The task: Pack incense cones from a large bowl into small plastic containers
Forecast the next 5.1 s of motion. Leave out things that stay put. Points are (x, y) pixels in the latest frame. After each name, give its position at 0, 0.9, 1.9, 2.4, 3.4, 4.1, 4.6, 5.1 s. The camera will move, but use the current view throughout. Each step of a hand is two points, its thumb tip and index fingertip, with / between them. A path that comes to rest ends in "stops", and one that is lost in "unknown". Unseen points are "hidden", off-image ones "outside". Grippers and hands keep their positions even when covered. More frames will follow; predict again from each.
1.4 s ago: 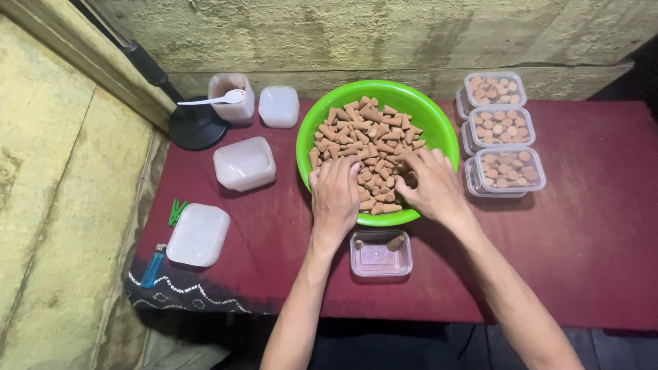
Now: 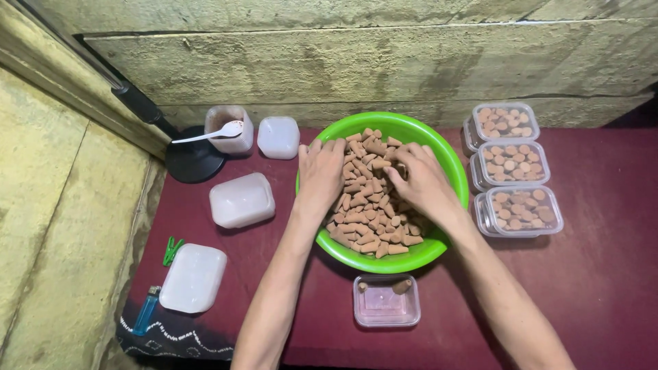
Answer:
tan incense cone: hidden (354, 144) (391, 287) (383, 285) (370, 282) hidden hidden hidden
tan incense cone: hidden (344, 176) (369, 307) hidden hidden hidden hidden hidden
left hand: (337, 160)/(343, 151) (342, 176)/(342, 167) (366, 310)/(366, 305) (366, 305)/(364, 299) (368, 305)/(367, 283) (368, 309)/(369, 288) (370, 318)/(367, 289) (363, 310)/(365, 288)
right hand: (388, 175)/(389, 165) (359, 150)/(358, 142) (392, 298)/(382, 275) (388, 296)/(379, 289) (381, 285)/(381, 285) (382, 297)/(385, 297) (372, 300)/(379, 298) (379, 302)/(381, 296)

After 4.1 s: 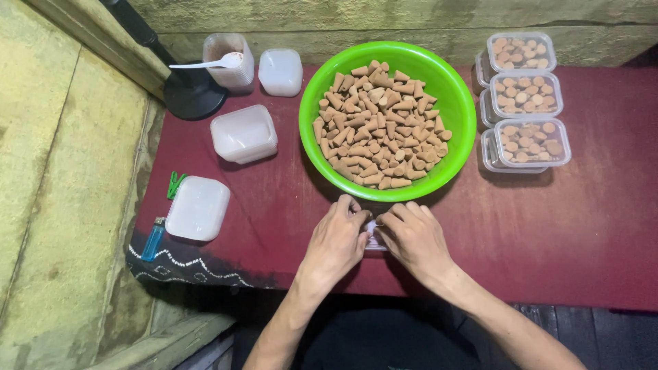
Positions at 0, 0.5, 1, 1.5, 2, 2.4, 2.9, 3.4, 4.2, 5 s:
tan incense cone: hidden hidden hidden hidden (368, 214) (370, 220) (371, 229) (371, 229) (369, 226) (370, 257)
left hand: (367, 238)/(368, 218) (369, 245)/(367, 219) (363, 238)/(365, 219) (361, 221)/(362, 213) (363, 223)/(362, 208) (359, 218)/(358, 210) (359, 224)/(360, 212) (357, 216)/(358, 218) (358, 217)/(360, 203) (361, 239)/(364, 216)
right hand: (381, 227)/(384, 227) (371, 233)/(378, 231) (379, 233)/(380, 229) (391, 222)/(393, 225) (388, 224)/(385, 221) (388, 224)/(383, 222) (384, 226)/(389, 228) (385, 225)/(381, 219) (386, 232)/(382, 230) (374, 262)/(373, 265)

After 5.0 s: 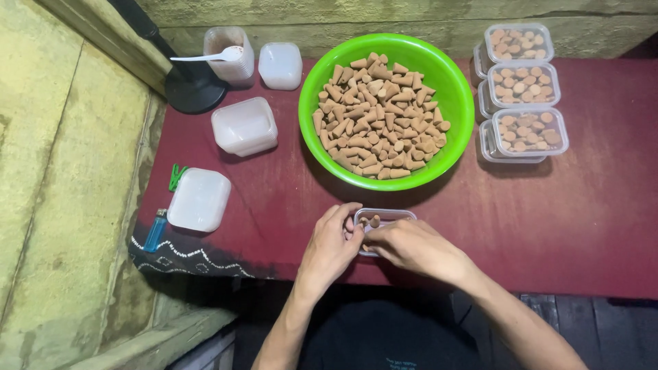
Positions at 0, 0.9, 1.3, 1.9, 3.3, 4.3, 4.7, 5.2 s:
tan incense cone: (368, 246) (364, 217) stops
left hand: (360, 227)/(362, 205) (362, 226)/(363, 206) (365, 221)/(364, 205) (368, 215)/(366, 204) (381, 220)/(363, 211) stops
right hand: (372, 250)/(372, 253) (375, 221)/(374, 219) (383, 220)/(386, 221) (385, 222)/(389, 226) (388, 223)/(393, 224) (393, 225)/(399, 221) (406, 179)/(410, 172) (374, 164)/(371, 159)

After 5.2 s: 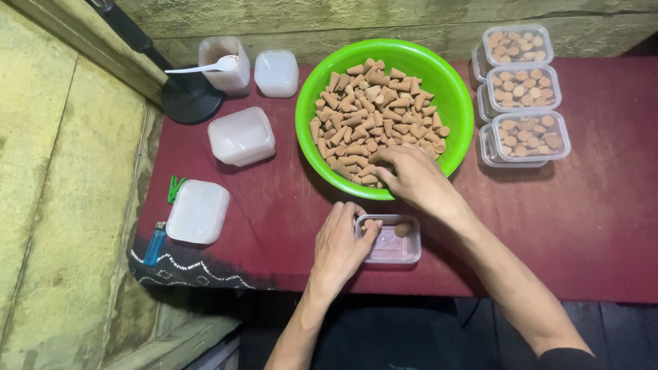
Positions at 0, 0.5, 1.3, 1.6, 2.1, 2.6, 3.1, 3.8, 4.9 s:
tan incense cone: (372, 170) (377, 173) (394, 236) (392, 243) (378, 237) (370, 236) stops
left hand: (379, 224)/(362, 221) (379, 224)/(363, 221) (378, 224)/(364, 222) (378, 224)/(364, 222) (375, 216)/(365, 220) (362, 211)/(365, 221) (360, 213)/(364, 220) (363, 214)/(362, 217) (360, 179)/(359, 178)
right hand: (375, 171)/(371, 166) (378, 176)/(373, 160) (398, 243)/(391, 233) (396, 252)/(390, 243) (382, 244)/(382, 240) (374, 242)/(381, 242) (376, 244)/(383, 243) (381, 242)/(385, 246) (413, 174)/(409, 168)

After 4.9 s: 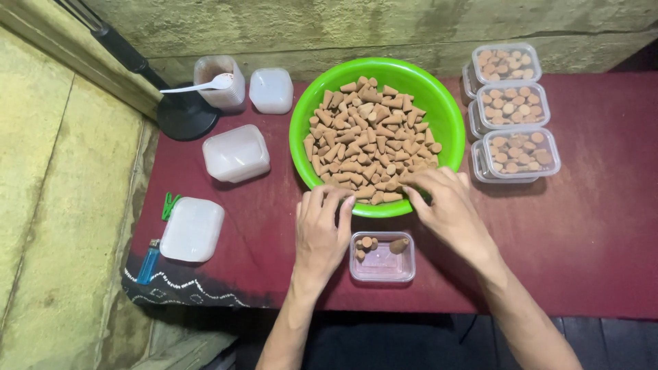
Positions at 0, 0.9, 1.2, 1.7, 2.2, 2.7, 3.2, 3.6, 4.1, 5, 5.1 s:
tan incense cone: hidden hidden (358, 115) (353, 110) (388, 89) (400, 78) (419, 75) (411, 84) (391, 107) (385, 232) (385, 237)
tan incense cone: hidden hidden hidden hidden hidden hidden (396, 111) (384, 111) (367, 136) (366, 252) (365, 251)
left hand: (352, 200)/(351, 198) (340, 210)/(342, 202) (340, 212)/(342, 201) (333, 178)/(333, 172) (336, 119)/(342, 107) (359, 114)/(363, 104) (388, 125)/(397, 121) (382, 113)/(391, 97) (369, 140)/(376, 125) (363, 262)/(368, 251) (362, 264)/(368, 251)
right hand: (405, 193)/(401, 187) (396, 160)/(391, 157) (361, 119)/(355, 122) (355, 122)/(348, 118) (399, 84)/(398, 66) (399, 87)/(399, 58) (416, 85)/(415, 52) (409, 91)/(405, 58) (392, 118)/(379, 94) (389, 239)/(375, 219) (389, 243)/(375, 223)

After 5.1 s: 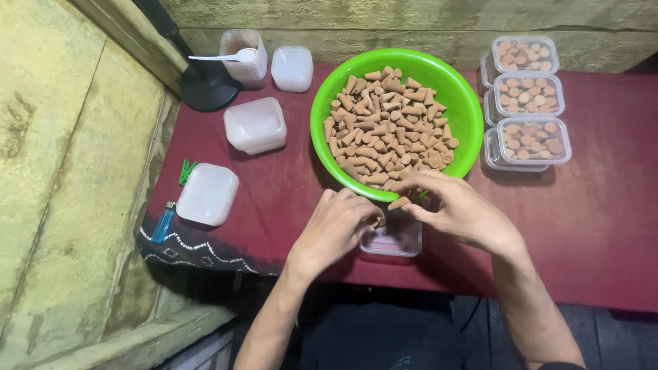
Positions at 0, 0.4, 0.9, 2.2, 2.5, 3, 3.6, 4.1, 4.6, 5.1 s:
tan incense cone: (399, 203) (397, 219) (388, 228) (379, 220) (378, 226) (378, 225) (377, 221) (377, 222) (381, 223) (385, 225)
right hand: (403, 210)/(391, 190) (405, 228)/(394, 212) (397, 238)/(386, 229) (386, 234)/(388, 232) (384, 235)/(385, 231) (380, 232)/(384, 226) (383, 230)/(385, 225) (382, 227)/(388, 223) (393, 225)/(391, 225) (397, 231)/(391, 225)

